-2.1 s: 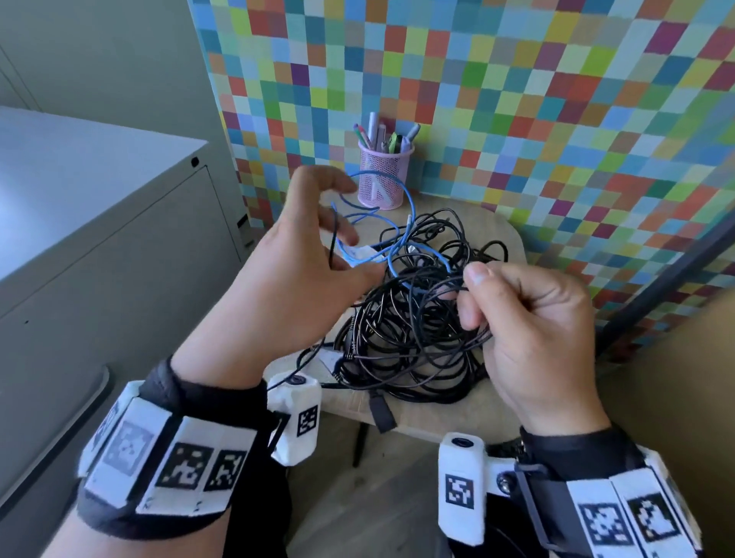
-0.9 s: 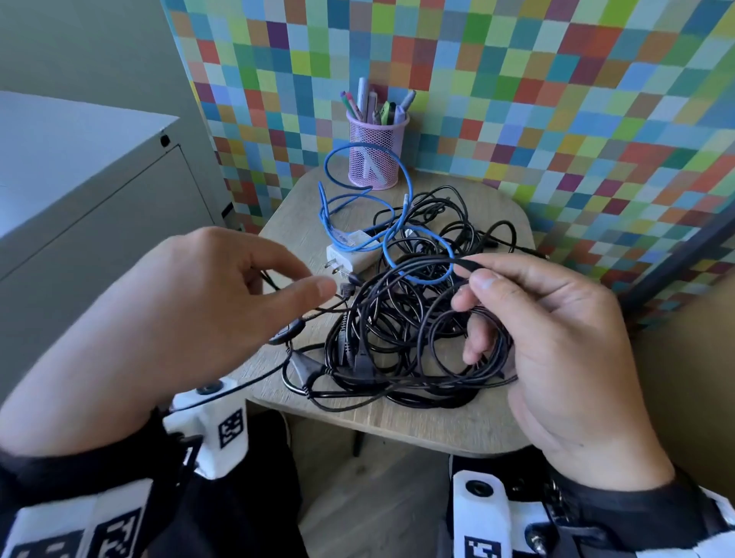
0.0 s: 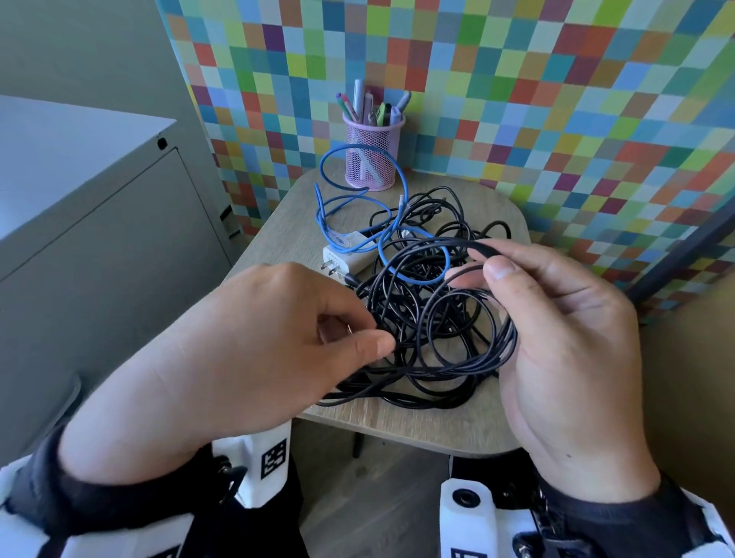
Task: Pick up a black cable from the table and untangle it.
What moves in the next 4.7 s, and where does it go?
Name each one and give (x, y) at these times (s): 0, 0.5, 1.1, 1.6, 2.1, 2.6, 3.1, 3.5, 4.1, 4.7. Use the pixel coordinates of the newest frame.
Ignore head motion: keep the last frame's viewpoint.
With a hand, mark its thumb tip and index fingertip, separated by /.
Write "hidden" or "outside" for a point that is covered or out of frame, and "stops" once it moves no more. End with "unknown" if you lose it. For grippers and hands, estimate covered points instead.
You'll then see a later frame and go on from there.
thin black cable with inline control: (446, 322) (432, 313) (418, 307) (392, 285) (366, 286) (376, 305) (373, 299) (372, 294) (358, 288) (377, 300)
left hand: (404, 328)/(386, 336) (364, 271)/(384, 262) (381, 273)/(371, 285) (291, 231)/(285, 210) (275, 215)/(292, 240) (324, 227)/(344, 248) (310, 213)/(332, 237) (319, 221)/(342, 249) (281, 217)/(304, 241) (331, 226)/(348, 249)
right hand: (498, 270)/(479, 252) (478, 276)/(456, 232) (457, 281)/(445, 242) (538, 279)/(544, 233) (529, 258)/(511, 259) (449, 312)/(415, 271) (431, 317)/(408, 269) (427, 331)/(414, 327) (514, 283)/(488, 239) (431, 308)/(415, 307)

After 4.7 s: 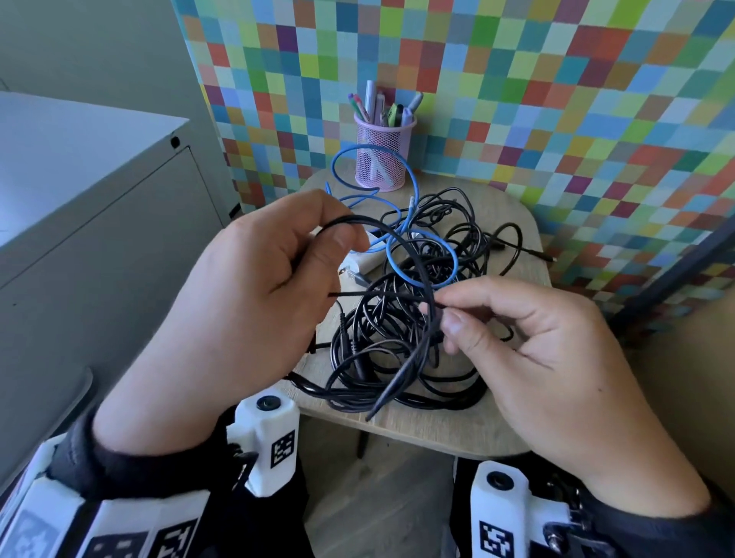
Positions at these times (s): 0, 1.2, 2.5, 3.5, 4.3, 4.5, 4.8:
thin black cable with inline control: (390, 299) (358, 268) (403, 283) (411, 279) (373, 266) (380, 278) (385, 279)
left hand: (345, 225)/(363, 248) (279, 201)/(305, 213) (278, 211)/(303, 226) (304, 246)/(336, 238) (277, 200)/(327, 186) (308, 210)/(361, 198) (291, 217)/(346, 202)
right hand: (444, 308)/(429, 307) (547, 301)/(501, 258) (597, 249)/(579, 250) (636, 244)/(637, 235) (543, 266)/(539, 249) (441, 314)/(458, 233) (439, 298)/(427, 265)

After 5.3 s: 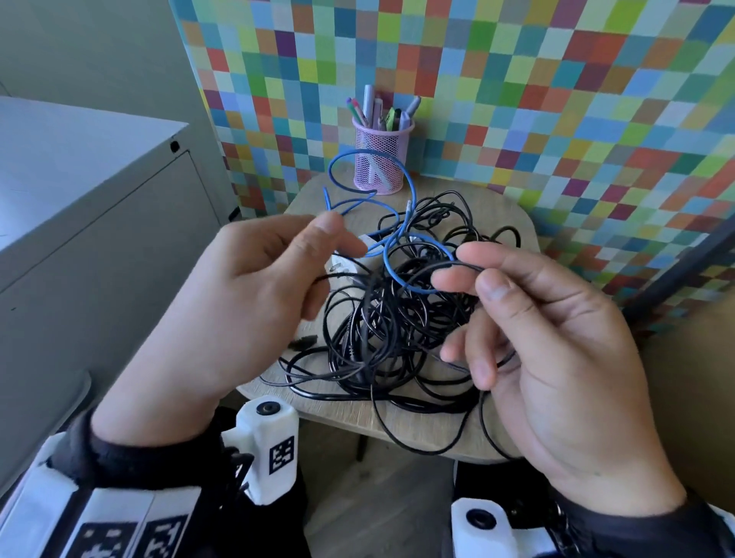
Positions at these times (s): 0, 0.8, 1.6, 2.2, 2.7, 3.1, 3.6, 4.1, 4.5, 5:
thin black cable with inline control: (385, 316) (387, 312) (384, 325) (385, 321) (385, 323) (383, 306) (383, 308) (389, 312) (377, 303) (363, 302)
left hand: (346, 221)/(368, 260) (345, 242)/(350, 271) (387, 249)/(384, 278) (386, 310)/(382, 288) (407, 297)/(393, 274) (389, 277)/(376, 262) (386, 276)/(377, 263) (389, 275)/(382, 266) (351, 244)/(345, 232) (305, 232)/(302, 225)
right hand: (497, 291)/(465, 264) (512, 275)/(479, 243) (440, 318)/(405, 314) (488, 293)/(449, 293) (455, 309)/(411, 318) (478, 287)/(472, 271) (449, 300)/(433, 289) (434, 300)/(425, 284) (413, 336)/(418, 296) (490, 309)/(485, 278)

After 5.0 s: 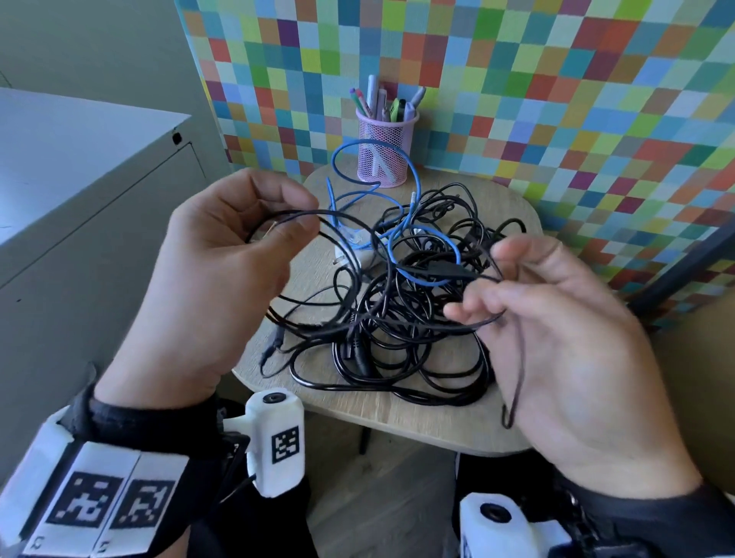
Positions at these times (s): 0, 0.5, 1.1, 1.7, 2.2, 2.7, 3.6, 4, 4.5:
thin black cable with inline control: (367, 293) (373, 292) (352, 292) (361, 314) (360, 316) (351, 286) (364, 318) (358, 306) (352, 289)
left hand: (309, 223)/(306, 215) (307, 241)/(324, 246) (227, 211)/(239, 229) (273, 187)/(253, 240) (295, 191)/(273, 243) (222, 188)/(215, 224) (280, 199)/(260, 244) (252, 173)/(243, 227) (237, 184)/(222, 233)
right hand: (496, 301)/(492, 269) (459, 300)/(448, 273) (555, 294)/(561, 230) (438, 342)/(427, 290) (392, 375)/(405, 347) (547, 269)/(533, 265) unknown

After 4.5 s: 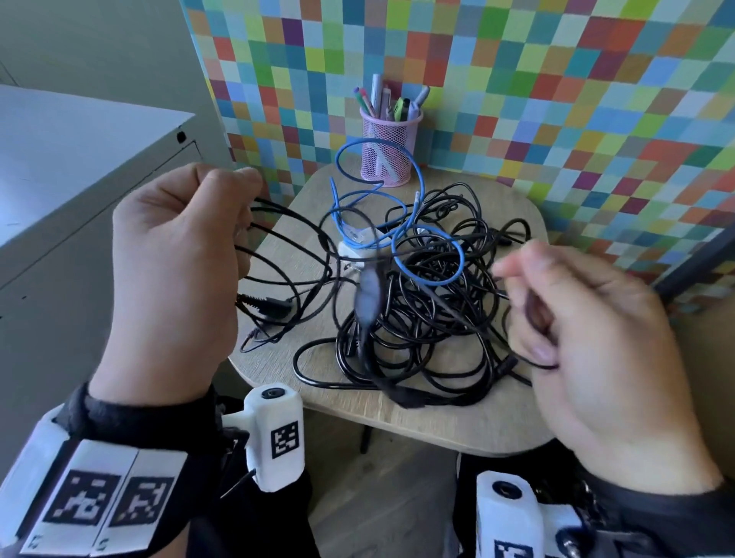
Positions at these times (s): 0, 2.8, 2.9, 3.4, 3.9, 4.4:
thin black cable with inline control: (356, 288) (426, 288) (424, 299) (417, 288) (417, 323) (398, 305)
left hand: (242, 183)/(228, 231) (376, 257)/(383, 249) (390, 262)/(408, 276) (331, 200)/(357, 243) (392, 239)/(392, 289) (302, 190)/(326, 230)
right hand: (537, 256)/(506, 290) (520, 267)/(533, 297) (494, 279)/(509, 308) (537, 263)/(527, 278) (461, 289)/(484, 320) (558, 255)/(557, 273)

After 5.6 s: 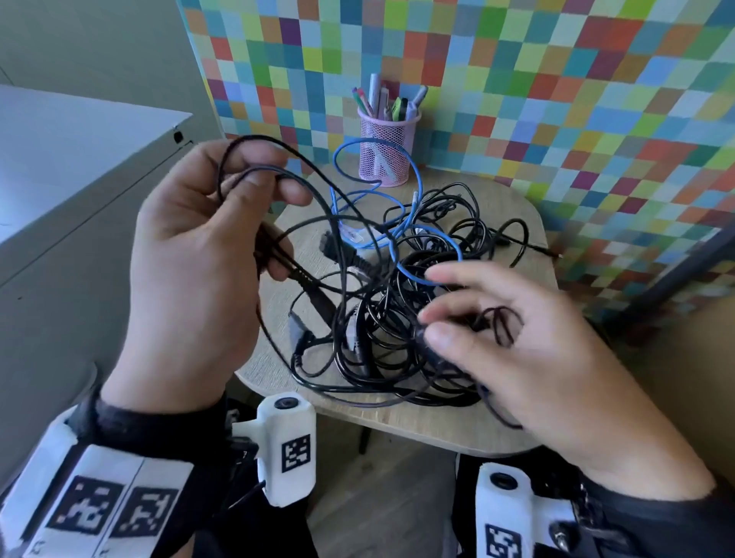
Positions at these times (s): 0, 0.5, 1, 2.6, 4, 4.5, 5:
thin black cable with inline control: (350, 282) (361, 287) (365, 277) (372, 262) (417, 270) (381, 275) (407, 315)
left hand: (261, 178)/(277, 172) (249, 198)/(271, 193) (301, 183)/(327, 168) (284, 197)/(305, 161) unknown
right hand: (427, 336)/(427, 285) (507, 271)/(505, 292) (406, 333)/(389, 304) (534, 247)/(571, 254) (459, 285)/(436, 304) (499, 302)/(485, 258) (496, 272)/(475, 297)

